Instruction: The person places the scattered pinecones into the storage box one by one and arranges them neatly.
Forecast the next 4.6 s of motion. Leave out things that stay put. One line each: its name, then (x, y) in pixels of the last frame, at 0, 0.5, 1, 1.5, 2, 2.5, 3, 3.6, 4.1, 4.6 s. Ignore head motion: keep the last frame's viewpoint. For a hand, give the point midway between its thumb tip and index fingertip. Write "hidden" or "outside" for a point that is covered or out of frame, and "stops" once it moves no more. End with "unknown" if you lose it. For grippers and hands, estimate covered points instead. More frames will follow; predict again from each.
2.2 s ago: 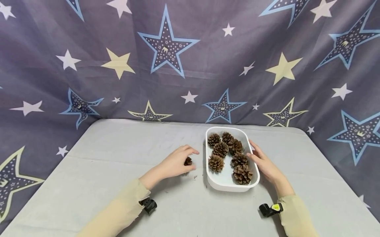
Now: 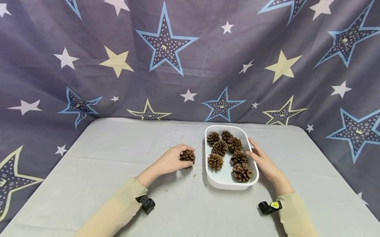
brown pinecone: (188, 157) (195, 153) (205, 150) (219, 157) (223, 166) (222, 169) stops
left hand: (190, 155) (198, 151) (209, 149) (222, 157) (226, 165) (225, 167) (224, 168) (224, 170) (224, 169) (222, 167)

